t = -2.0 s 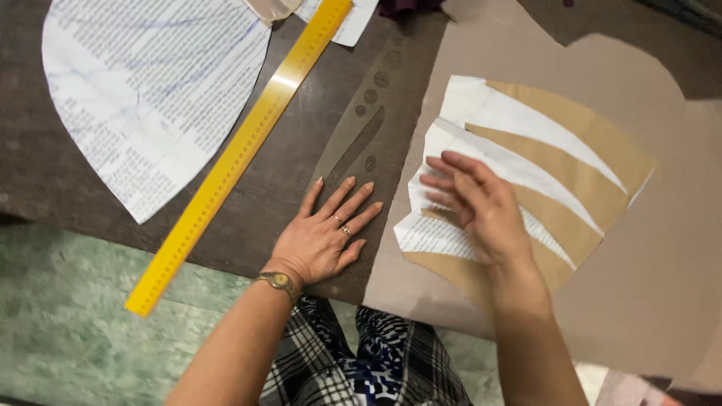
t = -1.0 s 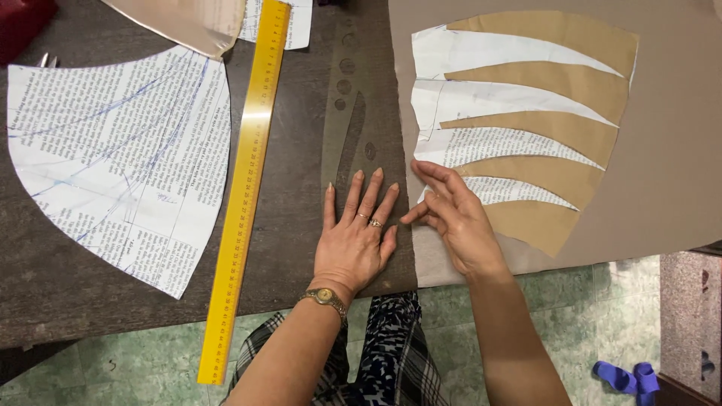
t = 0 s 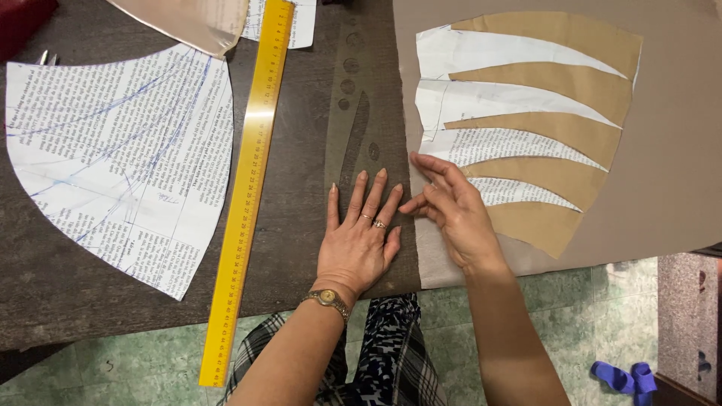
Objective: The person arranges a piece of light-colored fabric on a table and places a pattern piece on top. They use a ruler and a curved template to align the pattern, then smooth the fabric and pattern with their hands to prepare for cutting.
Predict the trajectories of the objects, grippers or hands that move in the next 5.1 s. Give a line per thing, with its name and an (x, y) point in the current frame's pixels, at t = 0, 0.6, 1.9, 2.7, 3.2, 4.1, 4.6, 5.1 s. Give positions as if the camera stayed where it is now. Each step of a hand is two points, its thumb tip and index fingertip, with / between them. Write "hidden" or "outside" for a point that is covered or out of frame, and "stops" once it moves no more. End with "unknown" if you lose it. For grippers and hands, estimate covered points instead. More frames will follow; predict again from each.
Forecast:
right hand: (429, 188)/(420, 156) (441, 212)/(433, 183) (455, 250)/(443, 229) (444, 243)/(434, 221) (457, 267)/(442, 255) (455, 280)/(438, 271) (455, 287)/(438, 279) (455, 292)/(438, 284)

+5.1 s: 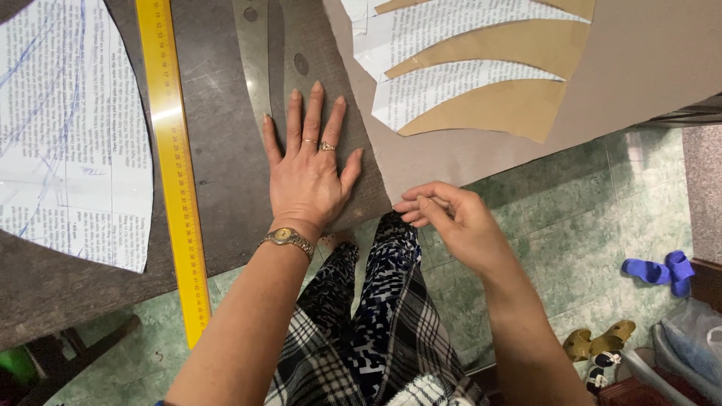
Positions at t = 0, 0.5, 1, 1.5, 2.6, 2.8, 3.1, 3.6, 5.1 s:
right hand: (419, 199)/(401, 196) (435, 189)/(417, 182) (428, 197)/(409, 191) (436, 211)/(419, 205) (468, 162)/(449, 164) (470, 145)/(450, 149) (467, 95)/(444, 97) (446, 32)/(422, 26) outside

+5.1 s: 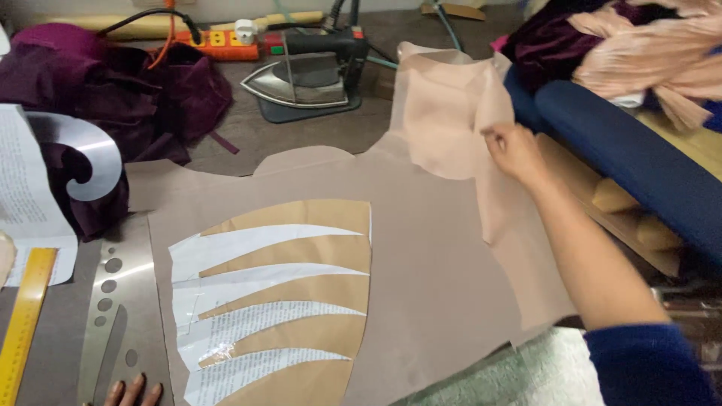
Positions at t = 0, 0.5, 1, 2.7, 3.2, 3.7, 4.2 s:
dark wooden block: hidden hidden (388, 87) (368, 260) (53, 380) (104, 351) (101, 349)
large beige-peach fabric: (400, 268) (408, 267) (406, 268) (375, 286) stops
right hand: (491, 135)/(484, 131) (430, 70)/(420, 67) (452, 120)/(451, 123) (359, 159)/(355, 163) outside/(58, 274) (34, 293)/(111, 270) (49, 299)/(100, 284)

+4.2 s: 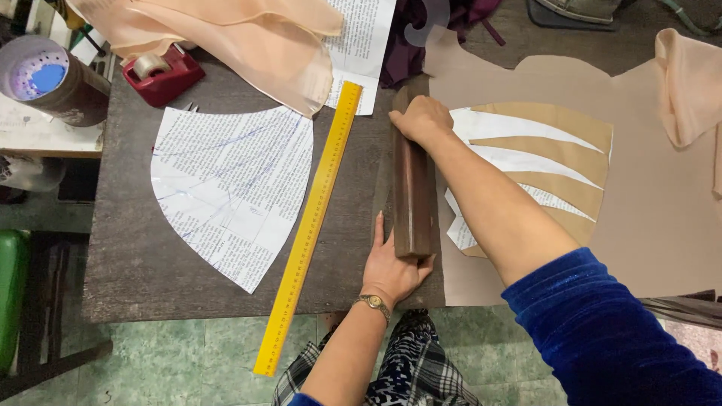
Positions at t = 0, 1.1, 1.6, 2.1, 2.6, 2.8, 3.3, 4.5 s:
left hand: (433, 257)/(426, 228) (435, 257)/(423, 224) (433, 261)/(425, 231) (431, 262)/(425, 232) (424, 264)/(411, 252) (424, 264)/(412, 255) (423, 264)/(416, 259) (425, 274)/(422, 262)
right hand: (392, 115)/(414, 118) (391, 169)/(421, 175) (399, 167)/(425, 172) stops

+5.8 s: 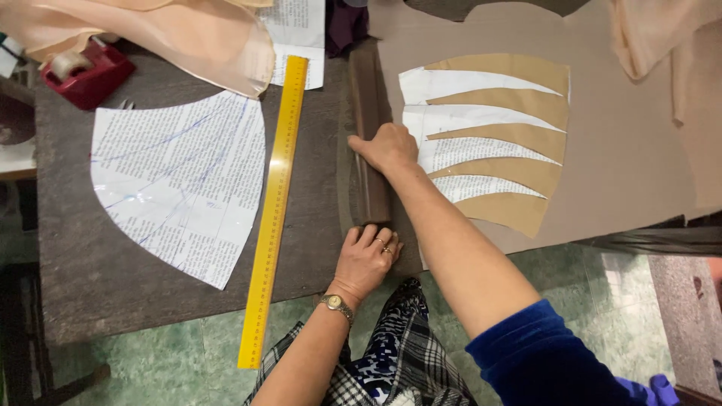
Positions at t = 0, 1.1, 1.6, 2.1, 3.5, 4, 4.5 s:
left hand: (400, 243)/(394, 240) (417, 233)/(412, 231) (447, 244)/(444, 238) (437, 258)/(433, 250) (465, 208)/(439, 193) stops
right hand: (345, 141)/(381, 144) (601, 173)/(592, 185) (605, 131)/(597, 143) (578, 133)/(572, 143) (589, 89)/(588, 98) (600, 75)/(592, 79) (597, 75)/(591, 80)

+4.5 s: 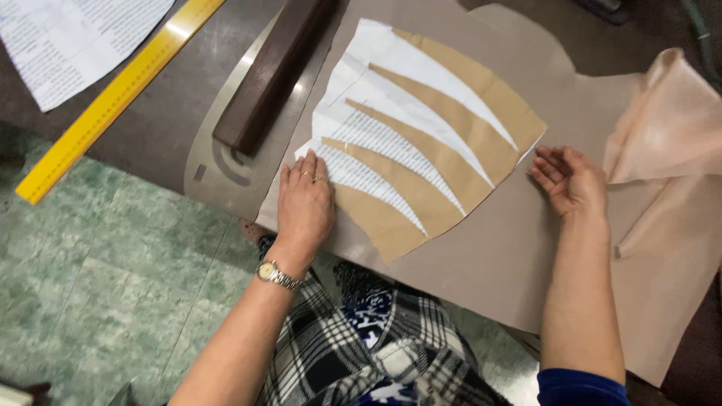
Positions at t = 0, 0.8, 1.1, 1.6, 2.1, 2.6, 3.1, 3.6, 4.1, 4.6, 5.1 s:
left hand: (325, 187)/(319, 158) (344, 188)/(337, 149) (345, 188)/(337, 153) (346, 189)/(337, 155) (338, 184)/(334, 152) (334, 184)/(333, 152) (337, 182)/(333, 151) (292, 149)/(292, 150) (307, 145)/(306, 144) (308, 148)/(304, 148) (302, 148)/(297, 152)
right hand: (564, 150)/(555, 151) (581, 124)/(573, 126) (578, 124)/(569, 127) (575, 121)/(566, 126) (573, 114)/(571, 123) (543, 141)/(546, 149) (517, 168)/(521, 170) (519, 166)/(523, 169) (521, 165)/(523, 169) (518, 169)/(523, 171) (513, 172)/(522, 170)

